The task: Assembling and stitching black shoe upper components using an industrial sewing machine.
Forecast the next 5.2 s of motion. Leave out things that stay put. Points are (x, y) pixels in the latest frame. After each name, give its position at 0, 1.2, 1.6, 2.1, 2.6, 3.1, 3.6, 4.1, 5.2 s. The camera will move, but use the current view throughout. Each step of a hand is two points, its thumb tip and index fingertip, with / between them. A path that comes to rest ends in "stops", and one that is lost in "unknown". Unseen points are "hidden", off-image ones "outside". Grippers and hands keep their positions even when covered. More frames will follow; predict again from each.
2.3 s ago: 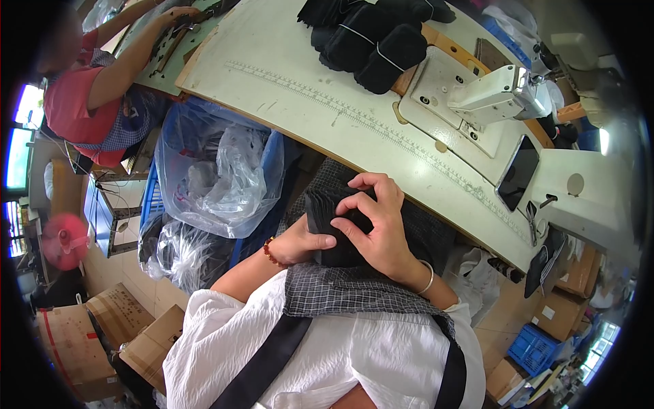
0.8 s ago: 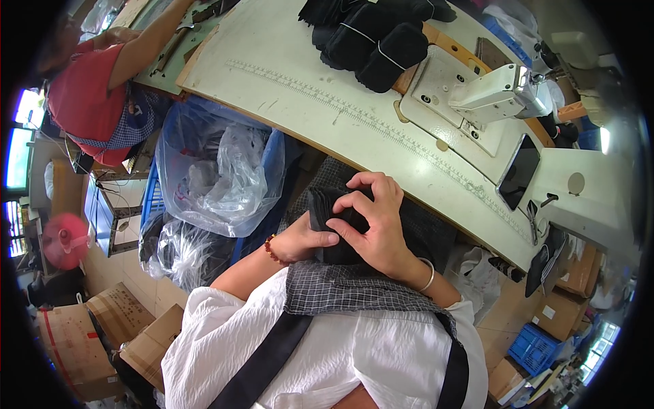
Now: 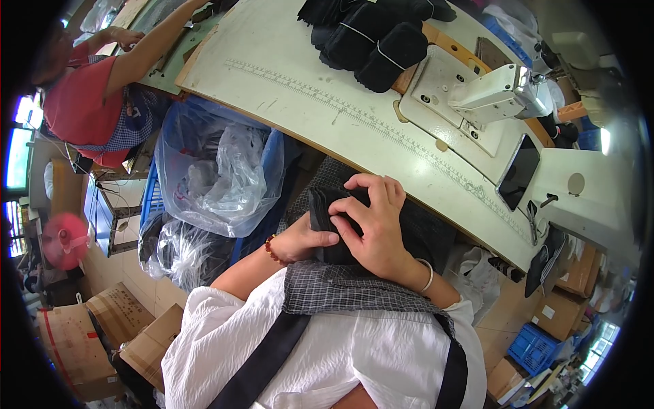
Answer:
loose stack of black fabric pieces: (333, 223) (336, 224) (335, 224) (335, 225) (338, 223) (384, 160) (419, 146) (417, 156) (400, 162)
left hand: (336, 238)/(350, 208) (338, 242)/(351, 209) (338, 242)/(351, 208) (338, 245)/(350, 210) (342, 249)/(354, 202) (365, 186)/(395, 135) (392, 173)/(430, 112) (395, 173)/(422, 119) (389, 180)/(398, 137)
right hand: (336, 218)/(337, 210) (332, 223)/(340, 215) (335, 221)/(339, 211) (329, 224)/(335, 214) (331, 226)/(336, 211) (418, 197)/(426, 124) (409, 171)/(440, 128) (409, 176)/(444, 121) outside

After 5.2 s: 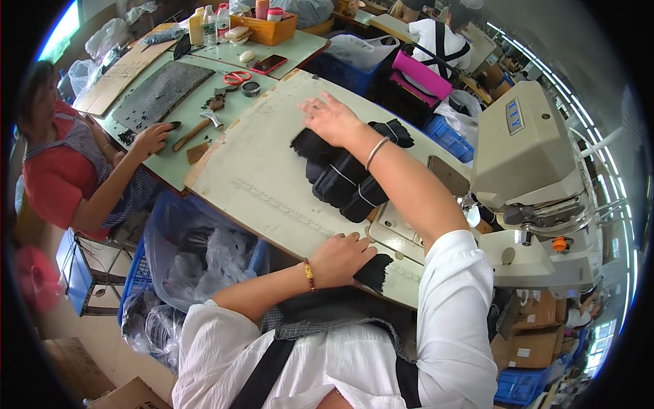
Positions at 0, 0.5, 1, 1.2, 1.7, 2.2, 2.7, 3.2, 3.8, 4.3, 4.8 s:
loose stack of black fabric pieces: (369, 270) (373, 271) (375, 272) (372, 275) (278, 241) (268, 213) (314, 263) (337, 259) (352, 260) (358, 259) (352, 261)
tied bundle of black fabric pieces: (315, 144) (271, 166) stops
single black fabric piece: hidden hidden hidden hidden hidden (288, 198) (349, 233) (371, 240) (372, 253) (378, 247) (372, 293)
left hand: (361, 283)/(368, 252) (360, 279)/(370, 252) (363, 281)/(371, 252) (357, 287)/(366, 256) (271, 257)/(279, 221) (258, 233)/(271, 197) (292, 259)/(315, 252) (325, 283)/(332, 242) (361, 280)/(346, 246) (361, 257)/(354, 244) (343, 237)/(358, 255)
right hand: (319, 129)/(304, 116) (293, 179)/(283, 139) (330, 215)/(326, 194) (302, 194)/(299, 180) (275, 193)/(280, 186) (291, 198)/(290, 194) (349, 240)/(357, 235) (370, 247)/(376, 241) (370, 278)/(380, 275) (375, 276)/(382, 274) (392, 292)/(392, 288)

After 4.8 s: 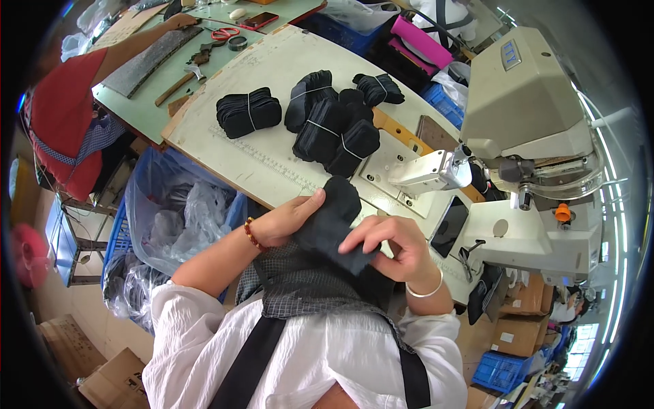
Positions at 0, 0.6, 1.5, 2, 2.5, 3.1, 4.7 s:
loose stack of black fabric pieces: (329, 215) (305, 230) (353, 213) (346, 210) (351, 212) (351, 216) (369, 224)
left hand: (319, 187)/(336, 209) (310, 219)/(330, 215) (344, 237)/(357, 191) (326, 226)/(348, 189) (330, 233)/(353, 186) (330, 232)/(360, 192) (330, 195)/(375, 228)
right hand: (368, 248)/(366, 241) (337, 228)/(318, 227) (349, 231)/(367, 195) (345, 236)/(358, 193) (346, 233)/(364, 187) (342, 239)/(368, 192) (396, 232)/(394, 230)

